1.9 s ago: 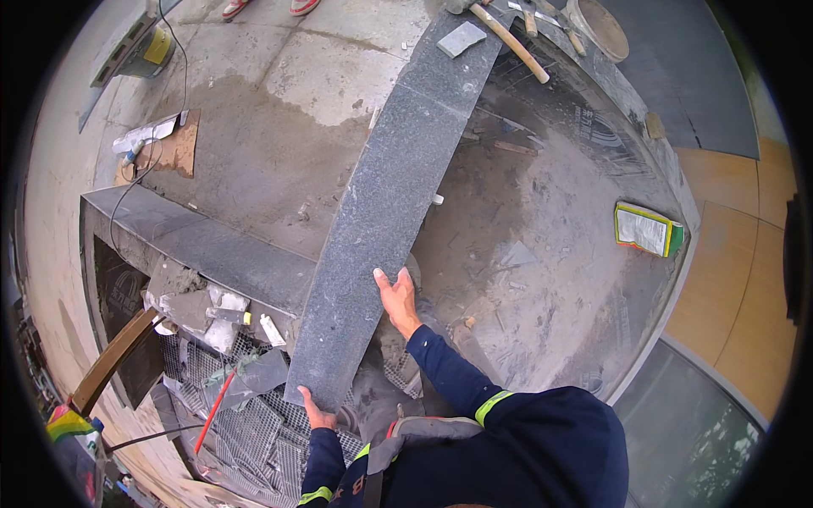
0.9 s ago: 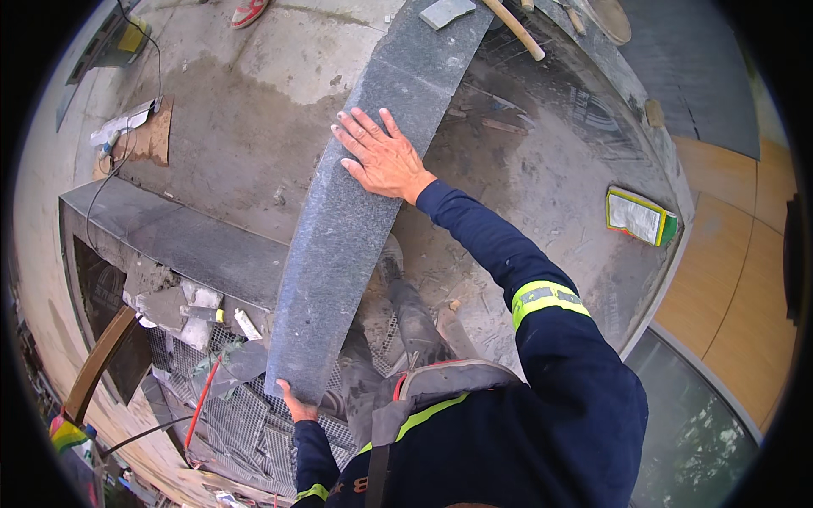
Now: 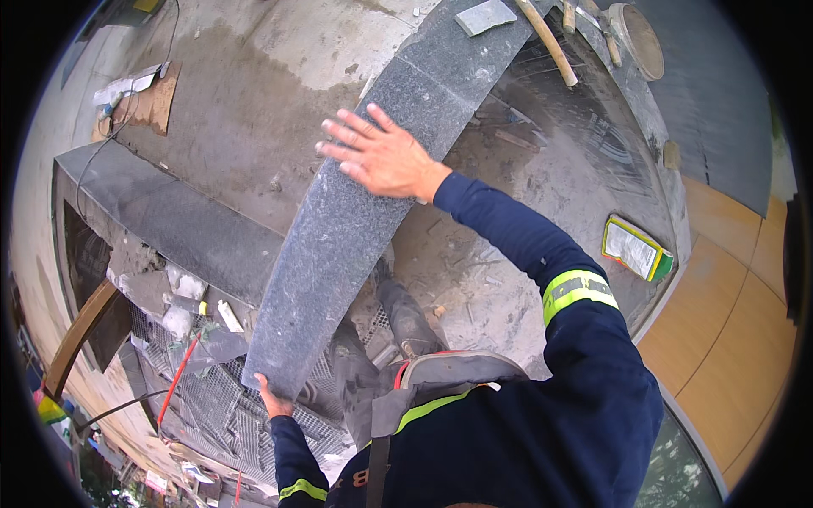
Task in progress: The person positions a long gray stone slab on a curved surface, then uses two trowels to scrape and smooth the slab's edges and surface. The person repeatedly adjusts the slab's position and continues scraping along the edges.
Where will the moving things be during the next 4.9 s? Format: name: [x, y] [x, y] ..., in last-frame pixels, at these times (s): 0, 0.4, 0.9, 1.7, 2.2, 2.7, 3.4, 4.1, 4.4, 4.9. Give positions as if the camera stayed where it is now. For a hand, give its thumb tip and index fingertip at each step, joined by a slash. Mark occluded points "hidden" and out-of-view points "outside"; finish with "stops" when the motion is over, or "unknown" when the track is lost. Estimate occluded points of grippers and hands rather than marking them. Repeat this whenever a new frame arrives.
long gray stone slab: [340, 229] [351, 229] [335, 241] [324, 233] [329, 231] [341, 208] [340, 197] [345, 210] [341, 212] [334, 217]
left hand: [256, 374]/[264, 367] [260, 374]/[267, 368] [261, 368]/[269, 362] [431, 175]/[379, 106] stops
right hand: [344, 151]/[322, 125] [431, 153]/[451, 140] [356, 253]/[375, 256] [362, 270]/[356, 274] [394, 277]/[398, 288] [374, 75]/[388, 84] [367, 67]/[382, 77] [430, 132]/[413, 107] [467, 124]/[459, 91] [422, 104]/[407, 74]

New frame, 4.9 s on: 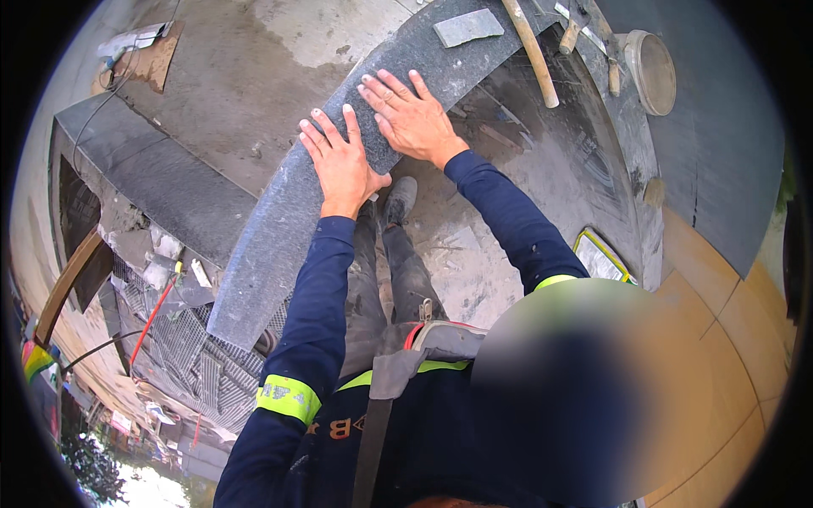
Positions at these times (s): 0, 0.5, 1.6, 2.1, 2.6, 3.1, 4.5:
long gray stone slab: [292, 203] hidden [263, 219] stops
wide wooden-handled trowel: [573, 29] [573, 29] [573, 29] [573, 29] [573, 29] [573, 29] [322, 257]
narrower wooden-handled trowel: [614, 67] [614, 67] [614, 67] [614, 67] [611, 67] [634, 74] [446, 399]
right hand: [382, 112]/[373, 81] [402, 68]/[410, 36] [569, 146]/[567, 147] [595, 79]/[605, 80] [611, 84]/[629, 87] [616, 77]/[619, 87] [458, 411]/[462, 377]

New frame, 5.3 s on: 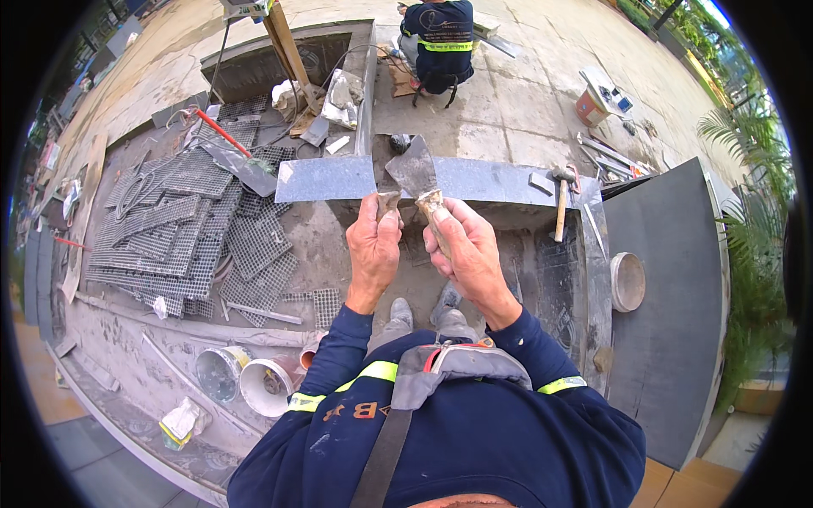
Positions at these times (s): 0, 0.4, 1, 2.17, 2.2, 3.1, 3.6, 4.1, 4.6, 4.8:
wide wooden-handled trowel: [387, 190] [389, 213] [399, 202] [396, 210] [392, 204] [417, 210] [422, 196] [426, 200] [423, 192] [425, 192]
narrower wooden-handled trowel: [423, 187] [459, 205] [455, 181] [529, 178] [535, 175] [504, 198] [522, 177] [507, 171] stops
left hand: [392, 214]/[398, 200] [366, 237]/[381, 240] [381, 238]/[386, 225] [378, 244]/[389, 228] [380, 240]/[386, 222] [413, 230]/[426, 219] [424, 223]/[422, 205] stops
right hand: [441, 209]/[424, 204] [485, 222]/[471, 185] [504, 205]/[485, 182] [523, 197]/[524, 164] [524, 202]/[527, 170] [528, 218]/[517, 190] [556, 202]/[537, 179] [544, 202]/[525, 178] [540, 194]/[521, 174] [543, 193]/[523, 175]

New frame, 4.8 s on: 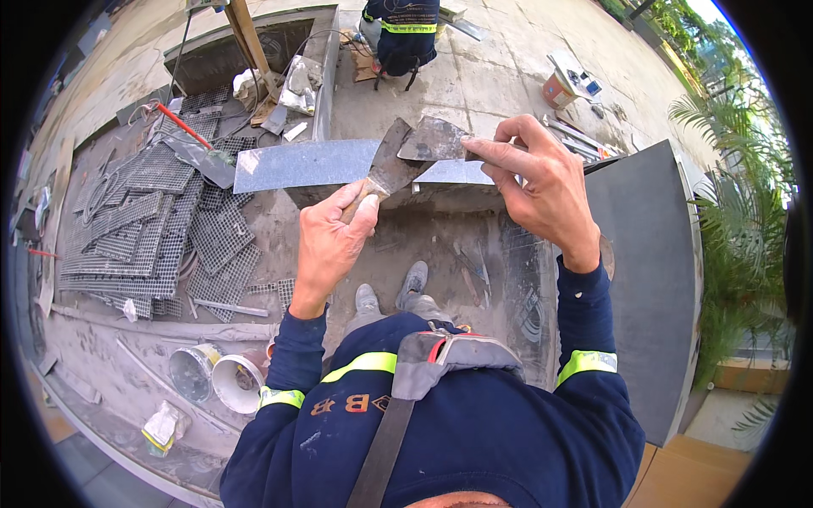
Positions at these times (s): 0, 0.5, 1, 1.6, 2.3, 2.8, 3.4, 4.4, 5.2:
wide wooden-handled trowel: [382, 177] [391, 177] [394, 184] [408, 147] [353, 192] [384, 174] [409, 169] [506, 112] [499, 121]
narrower wooden-handled trowel: [453, 145] [469, 146] [471, 134] [447, 147] [448, 130] [459, 142] [480, 146] [558, 110] [535, 137]
left hand: [375, 201]/[373, 182] [380, 196]/[379, 180] [377, 204]/[388, 188] [402, 178]/[396, 157] [337, 215]/[351, 198] [371, 197]/[373, 179] [396, 181]/[402, 176] [499, 114]/[499, 118] [490, 120]/[489, 121]
right hand: [498, 167]/[475, 148] [506, 165]/[482, 142] [494, 164]/[486, 132] [458, 178]/[450, 159] [489, 156]/[468, 128] [503, 173]/[483, 150] [507, 176]/[495, 147] [571, 130]/[568, 111] [545, 157]/[543, 143]

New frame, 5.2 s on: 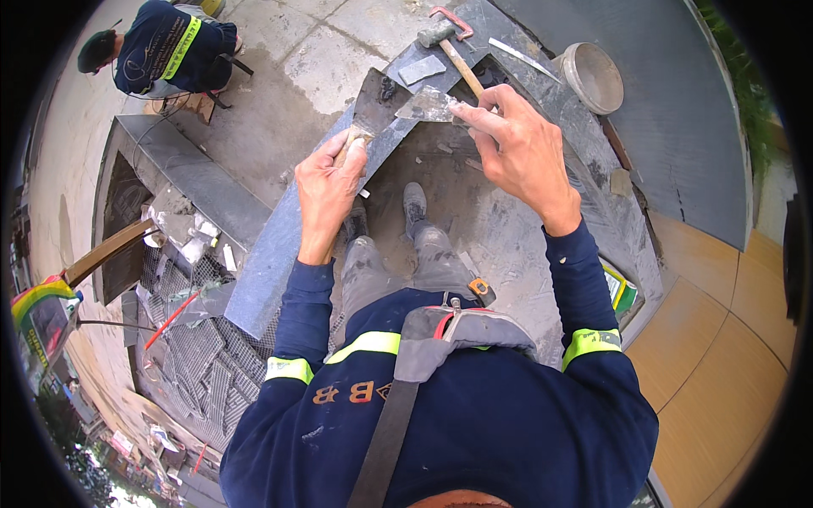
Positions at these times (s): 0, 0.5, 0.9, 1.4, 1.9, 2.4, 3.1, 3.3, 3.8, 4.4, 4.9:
wide wooden-handled trowel: [367, 121] [309, 179] [314, 184] [313, 186] [314, 187] [313, 185] [332, 162] [314, 155] [322, 228] [375, 176] [367, 175]
narrower wooden-handled trowel: [442, 109] [388, 139] [374, 131] [364, 127] [362, 125] [387, 145] [367, 162] [388, 149] [403, 112] [400, 123] [399, 119]
left hand: [356, 142]/[356, 130] [312, 188]/[312, 189] [315, 196]/[315, 197] [314, 196]/[314, 199] [314, 196]/[315, 196] [313, 194]/[315, 195] [325, 172]/[323, 173] [312, 169]/[311, 170] [336, 223]/[334, 230] [392, 164]/[387, 168] [386, 162]/[381, 168]
right hand: [484, 132]/[464, 113] [383, 157]/[393, 138] [364, 150]/[377, 133] [355, 143]/[369, 129] [356, 141]/[370, 129] [377, 165]/[391, 150] [384, 181]/[377, 163] [404, 168]/[398, 149] [424, 116]/[406, 107] [418, 100]/[400, 117] [415, 99]/[399, 114]

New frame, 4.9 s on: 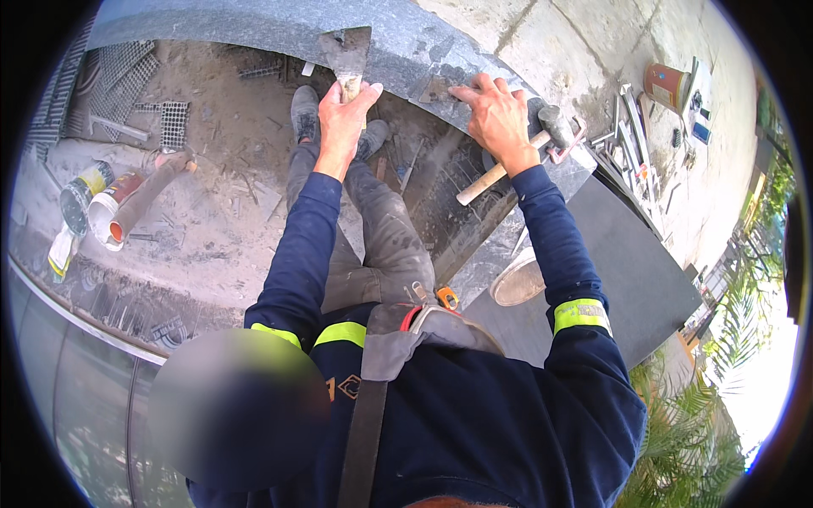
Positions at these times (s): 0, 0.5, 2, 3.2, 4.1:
narrower wooden-handled trowel: [445, 93] [448, 77] [466, 50] [435, 96] [463, 107]
left hand: [377, 87]/[364, 82] [376, 87]/[364, 82] [379, 88]/[366, 82] [380, 87]/[366, 83] [361, 82]/[341, 79]
right hand: [479, 112]/[453, 91] [481, 95]/[457, 79] [489, 73]/[474, 52] [460, 118]/[444, 101] [459, 125]/[470, 107]

